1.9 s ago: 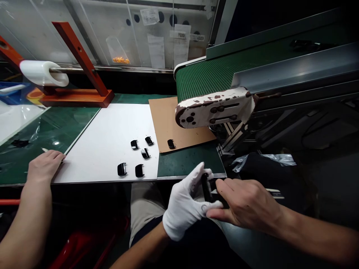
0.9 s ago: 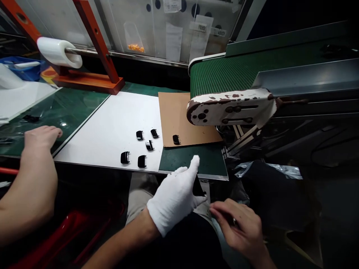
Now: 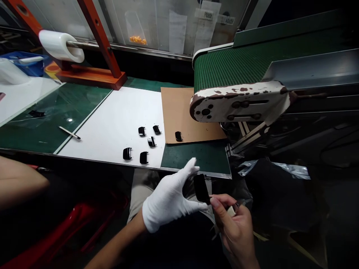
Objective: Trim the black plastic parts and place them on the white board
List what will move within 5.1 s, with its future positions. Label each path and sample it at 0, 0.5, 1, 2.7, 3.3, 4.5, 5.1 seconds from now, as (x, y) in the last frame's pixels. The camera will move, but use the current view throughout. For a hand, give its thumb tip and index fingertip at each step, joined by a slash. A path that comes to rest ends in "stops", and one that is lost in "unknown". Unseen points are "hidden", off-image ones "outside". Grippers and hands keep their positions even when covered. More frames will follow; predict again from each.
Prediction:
black plastic part: (202, 188) (197, 188) (167, 167) (152, 151) stops
black plastic part: (179, 136) (179, 136) (179, 136) (178, 136) (187, 148) (212, 197) (217, 194)
small trimming knife: (231, 211) (224, 209) (214, 201) hidden hidden hidden hidden
left hand: (206, 209)/(195, 157) (205, 207)/(194, 158) (178, 184)/(170, 144) (182, 142)/(181, 132) (190, 158)/(187, 132) (215, 221)/(213, 167) (224, 213)/(215, 167)
right hand: (212, 201)/(208, 200) (205, 200)/(203, 202) (199, 195)/(207, 207) unknown

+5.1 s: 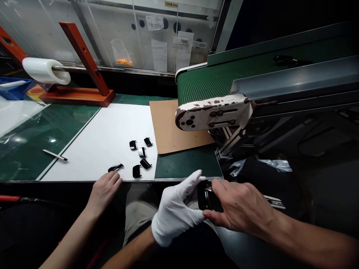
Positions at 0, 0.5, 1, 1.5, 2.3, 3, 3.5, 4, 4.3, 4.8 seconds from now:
black plastic part: (205, 196) (203, 190) (201, 196) (203, 196) (208, 196) (206, 192) (204, 190) (204, 188) (202, 183) (204, 189)
left hand: (214, 213)/(202, 171) (212, 211)/(198, 165) (211, 220)/(196, 169) (214, 218)/(202, 163) (219, 218)/(203, 164) (217, 212)/(203, 165) (216, 212)/(199, 165) (216, 208)/(201, 165) (215, 202)/(198, 156) (213, 206)/(203, 160)
right hand: (202, 212)/(217, 197) (199, 205)/(216, 189) (202, 224)/(206, 176) (202, 226)/(212, 178) (199, 225)/(218, 192) (200, 224)/(219, 193) (199, 218)/(218, 194) (200, 210)/(219, 194) (199, 210)/(217, 193) (216, 199)/(214, 204)

